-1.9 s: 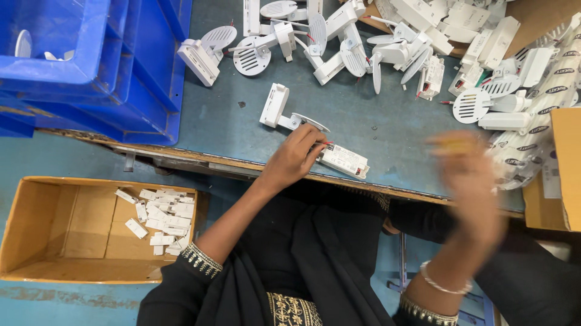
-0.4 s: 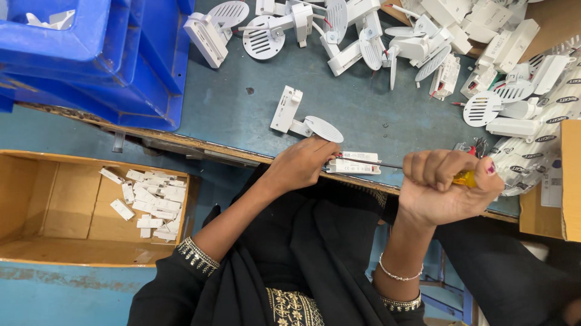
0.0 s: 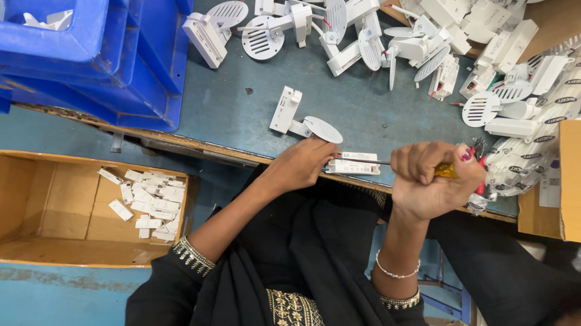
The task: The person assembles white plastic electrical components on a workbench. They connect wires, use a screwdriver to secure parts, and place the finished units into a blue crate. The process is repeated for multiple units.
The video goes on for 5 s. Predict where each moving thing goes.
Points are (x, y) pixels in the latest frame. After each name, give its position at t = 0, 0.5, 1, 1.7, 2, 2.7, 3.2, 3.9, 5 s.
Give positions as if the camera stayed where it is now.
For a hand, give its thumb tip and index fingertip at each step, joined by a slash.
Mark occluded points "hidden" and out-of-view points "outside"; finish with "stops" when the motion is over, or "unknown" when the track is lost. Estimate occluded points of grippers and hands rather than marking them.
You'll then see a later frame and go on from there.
yellow-handled screwdriver: (404, 166) (407, 172) (408, 173) (411, 171) (412, 175) (451, 185) (403, 197) stops
white track light mount with slotted disc: (302, 122) (302, 127) (301, 127) (303, 132) (300, 130) (304, 128) stops
left hand: (328, 159)/(334, 153) (328, 164)/(335, 155) (337, 164)/(338, 157) (339, 160)/(340, 154) (337, 158)/(340, 155) (347, 160)/(342, 151) (342, 164)/(341, 159) (338, 164)/(344, 154) (337, 163)/(340, 157)
right hand: (472, 153)/(429, 184) (475, 162)/(433, 188) (481, 160)/(438, 187) (484, 160)/(442, 186) (486, 168)/(445, 190) (482, 183)/(476, 191) (351, 179)/(368, 156) (350, 182)/(367, 161) (350, 181)/(366, 161)

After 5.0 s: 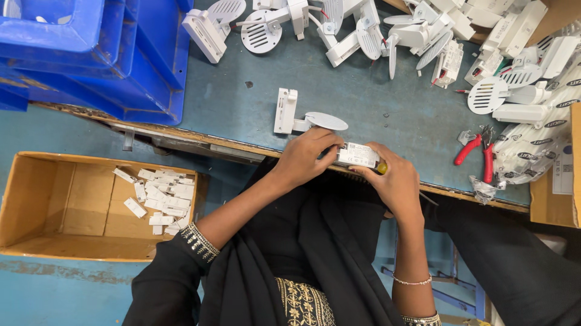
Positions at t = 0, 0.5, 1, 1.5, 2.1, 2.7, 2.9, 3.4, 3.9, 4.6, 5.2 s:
yellow-handled screwdriver: (404, 181) (403, 182) (416, 163) (450, 170) (408, 162) (403, 159) (398, 157) (400, 155) (413, 162) (409, 134) (399, 125)
left hand: (337, 148)/(340, 142) (337, 149)/(340, 142) (336, 149)/(336, 142) (334, 149)/(333, 144) (333, 147)/(332, 143) (334, 146)/(332, 142) (333, 146)/(332, 141) (339, 138)/(335, 142) (338, 146)/(336, 143) (325, 151)/(330, 144) (326, 151)/(332, 141)
right hand: (351, 167)/(366, 146) (351, 168)/(366, 146) (400, 151)/(402, 154) (526, 150)/(467, 181) (473, 153)/(443, 179) (460, 150)/(442, 177) (444, 147)/(438, 175) (435, 150)/(435, 173) (469, 155)/(453, 177) (426, 145)/(436, 142) (333, 160)/(341, 145)

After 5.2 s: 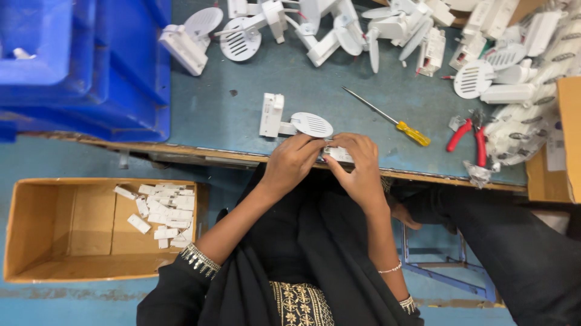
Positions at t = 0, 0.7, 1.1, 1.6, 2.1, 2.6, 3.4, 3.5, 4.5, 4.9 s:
white rectangular LED driver: (341, 154) (346, 154) (346, 154) (346, 154) (346, 154) (346, 154) (340, 151) (340, 151) (328, 149) (326, 155)
small white terminal cover: (457, 122) (457, 122) (457, 122) (416, 129) (415, 112) (364, 131) (296, 133) (291, 132) (258, 99) (251, 152)
left hand: (318, 151)/(323, 141) (315, 151)/(318, 145) (317, 149)/(318, 139) (314, 150)/(315, 140) (314, 150)/(316, 140) (308, 150)/(317, 136) (314, 152)/(316, 134) (314, 152)/(316, 135) (310, 146)/(312, 130) (312, 150)/(313, 135)
right hand: (325, 159)/(331, 143) (448, 129)/(460, 110) (459, 123)/(457, 116) (423, 124)/(424, 116) (428, 108)/(426, 102) (389, 140)/(390, 119) (340, 153)/(339, 135) (336, 151)/(335, 134) (329, 140)/(329, 133) (324, 152)/(325, 139)

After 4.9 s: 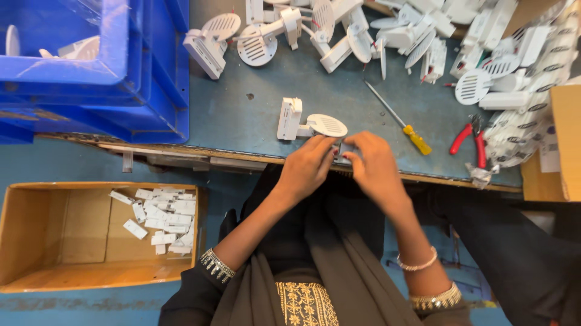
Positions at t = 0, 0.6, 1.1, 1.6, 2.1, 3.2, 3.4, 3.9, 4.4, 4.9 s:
white track light mount with slotted disc: (307, 126) (309, 127) (310, 127) (310, 126) (313, 125) (24, 18) (45, 26) hidden hidden hidden
white rectangular LED driver: (346, 157) (352, 158) (352, 157) (354, 157) (359, 155) outside outside hidden hidden hidden
white track light mount with slotted disc: (273, 34) (273, 34) (273, 34) (273, 34) (273, 34) (273, 34) (273, 34) (273, 34) (284, 33) (315, 65)
left hand: (336, 152)/(337, 138) (338, 159)/(341, 144) (337, 161)/(344, 144) (340, 160)/(344, 146) (347, 159)/(347, 145) outside (81, 24)/outside (282, 77)/(273, 70) (266, 53)/(270, 16) (325, 104)/(341, 85)
right hand: (346, 154)/(348, 142) (350, 166)/(353, 147) (352, 166)/(353, 145) (352, 165)/(355, 146) (360, 160)/(361, 147) (394, 128)/(384, 131) (391, 128)/(383, 131) (390, 127)/(382, 130) (395, 128)/(385, 132) (402, 128)/(391, 133)

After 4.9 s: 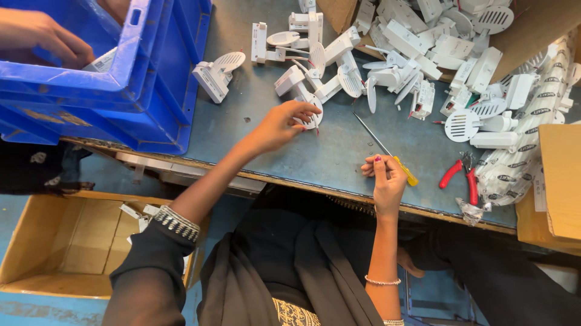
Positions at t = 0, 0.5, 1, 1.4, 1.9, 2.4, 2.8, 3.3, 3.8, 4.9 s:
white track light mount with slotted disc: (300, 95) (299, 91) (310, 84) (322, 91) (319, 91) (319, 107) (314, 109) (307, 108) (313, 111) (318, 103)
open yellow-brown cardboard box: (554, 188) (554, 188) (554, 188) (554, 188) (554, 188) (554, 188) (554, 188) (554, 188) (446, 108) hidden
left hand: (304, 129)/(318, 112) (313, 128)/(317, 117) (295, 113)/(291, 85) (299, 104)/(316, 87) (316, 150)/(329, 127) (327, 143)/(328, 135) (321, 141)/(325, 137) (317, 142)/(321, 138) (316, 143)/(320, 139) (309, 136)/(312, 132)
right hand: (378, 157)/(368, 161) (325, 144)/(331, 136) (331, 127)/(332, 127) (323, 131)/(324, 131) (326, 131)/(325, 128) (333, 141)/(333, 140) (328, 145)/(329, 143) (361, 159)/(369, 149) (358, 134)/(404, 99) unknown

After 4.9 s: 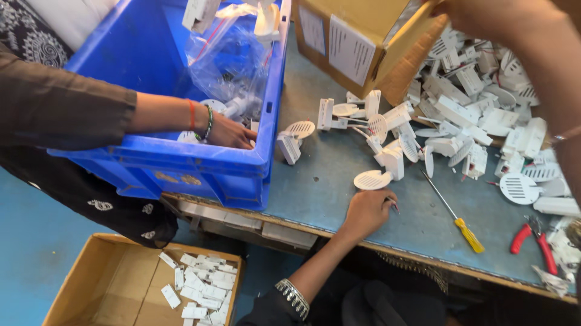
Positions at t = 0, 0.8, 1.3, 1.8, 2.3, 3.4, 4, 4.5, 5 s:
yellow-handled screwdriver: (454, 216) (454, 216) (454, 216) (454, 216) (454, 216) (454, 216) (454, 216) (521, 224) (477, 236)
white track light mount with slotted disc: (384, 168) (388, 169) (399, 174) (399, 176) (398, 175) (393, 176) (394, 179) (396, 187) (396, 186)
white rectangular LED driver: (476, 158) (476, 158) (476, 158) (476, 158) (476, 158) (491, 161) (423, 233) (432, 234) (430, 232)
left hand: (392, 203)/(394, 200) (395, 203)/(397, 199) (405, 205)/(407, 202) (402, 207)/(404, 203) (404, 205)/(406, 200) (398, 203)/(398, 200) (401, 211)/(403, 205) (409, 220)/(408, 213) (410, 218)/(407, 211)

